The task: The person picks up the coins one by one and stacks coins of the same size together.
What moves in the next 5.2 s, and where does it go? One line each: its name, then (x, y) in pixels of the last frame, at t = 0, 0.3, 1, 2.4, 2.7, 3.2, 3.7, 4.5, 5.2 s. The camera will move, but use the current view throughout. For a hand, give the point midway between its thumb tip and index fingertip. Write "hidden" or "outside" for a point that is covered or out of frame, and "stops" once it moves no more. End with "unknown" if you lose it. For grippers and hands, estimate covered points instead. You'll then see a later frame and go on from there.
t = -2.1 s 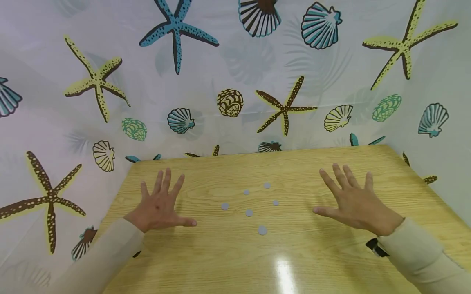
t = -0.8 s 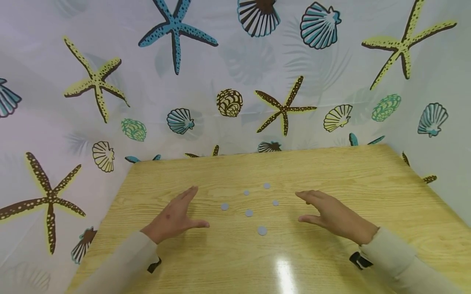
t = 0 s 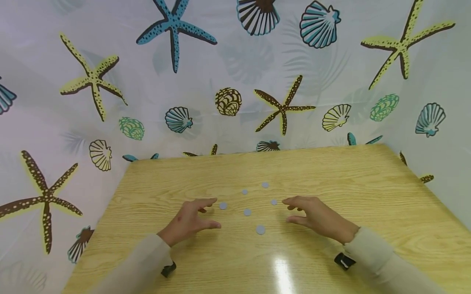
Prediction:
large silver coin: (261, 230) (261, 230) (261, 230) (261, 231) (261, 230) (258, 231) (253, 233) (240, 239) (233, 241)
left hand: (222, 209) (228, 212) (238, 216) (256, 225) (256, 226) (256, 227) (253, 228) (239, 234) (233, 236)
right hand: (284, 209) (280, 211) (273, 219) (264, 224) (263, 226) (259, 227) (255, 230) (242, 236) (234, 238)

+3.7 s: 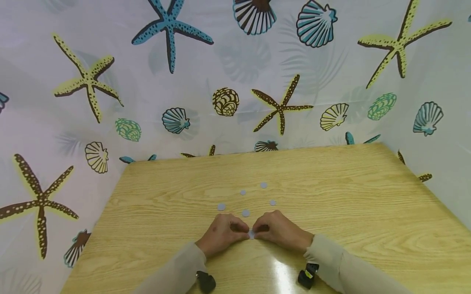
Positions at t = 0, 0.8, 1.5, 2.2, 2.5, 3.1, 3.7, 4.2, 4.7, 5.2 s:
large silver coin: (252, 234) (239, 241) (231, 243) stops
large silver coin: (222, 207) (222, 207) (222, 207) (222, 207) (222, 207) (222, 207) (222, 207) (221, 207) (220, 209) (217, 216)
left hand: (251, 229) (238, 235) (231, 237) (226, 227) (222, 215) (226, 204) (226, 204) (225, 204) (224, 206) (220, 212)
right hand: (254, 231) (241, 238) (233, 240) stops

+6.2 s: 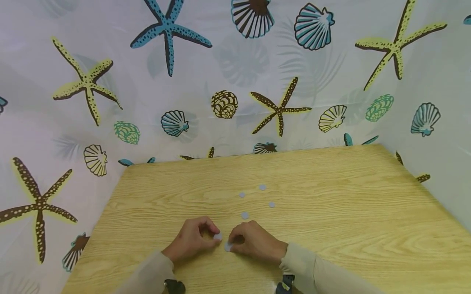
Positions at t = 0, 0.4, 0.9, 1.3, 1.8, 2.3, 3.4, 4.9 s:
large silver coin: (217, 237) (221, 242) (223, 242) (224, 243) (225, 243) (227, 244) stops
left hand: (221, 232) (224, 237) (226, 238) (227, 238) (225, 239) (229, 240) stops
right hand: (230, 242) (231, 242) (231, 243) (231, 242) (232, 242) (232, 242) (233, 241) (246, 217)

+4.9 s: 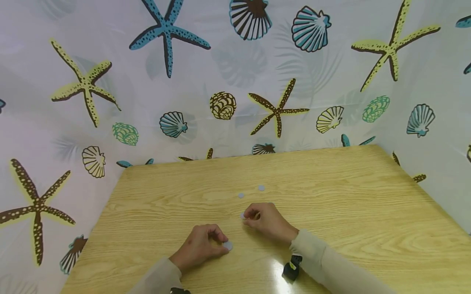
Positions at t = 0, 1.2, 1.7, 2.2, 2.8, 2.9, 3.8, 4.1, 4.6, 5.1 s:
medium silver coin: (243, 216) (244, 217) (248, 225) (250, 232) (252, 239) (252, 240) (252, 244) stops
left hand: (229, 241) (230, 241) (229, 241) (229, 241) (231, 239) (232, 238) (245, 238) (246, 239) stops
right hand: (244, 217) (244, 214) (247, 221) (250, 228) (251, 235) (251, 236) (253, 239) stops

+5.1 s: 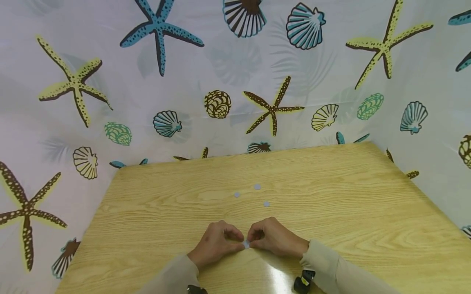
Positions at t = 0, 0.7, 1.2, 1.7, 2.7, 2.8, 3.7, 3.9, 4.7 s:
right hand: (250, 240) (250, 240) (251, 231) (256, 200) (257, 184) (257, 184) (256, 189) (256, 189) (263, 188)

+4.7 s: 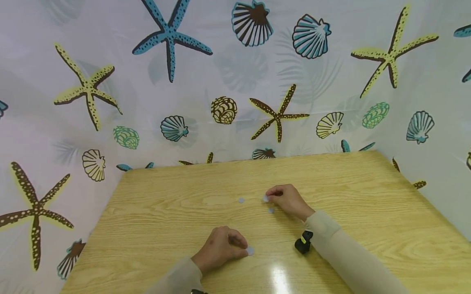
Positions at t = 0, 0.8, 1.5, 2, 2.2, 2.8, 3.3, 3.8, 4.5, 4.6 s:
medium silver coin: (265, 198) (262, 216) (258, 235) (256, 243) (255, 244) (252, 246) (251, 249) stops
right hand: (267, 194) (263, 210) (260, 229) (257, 236) (257, 237) (253, 240) (254, 243) stops

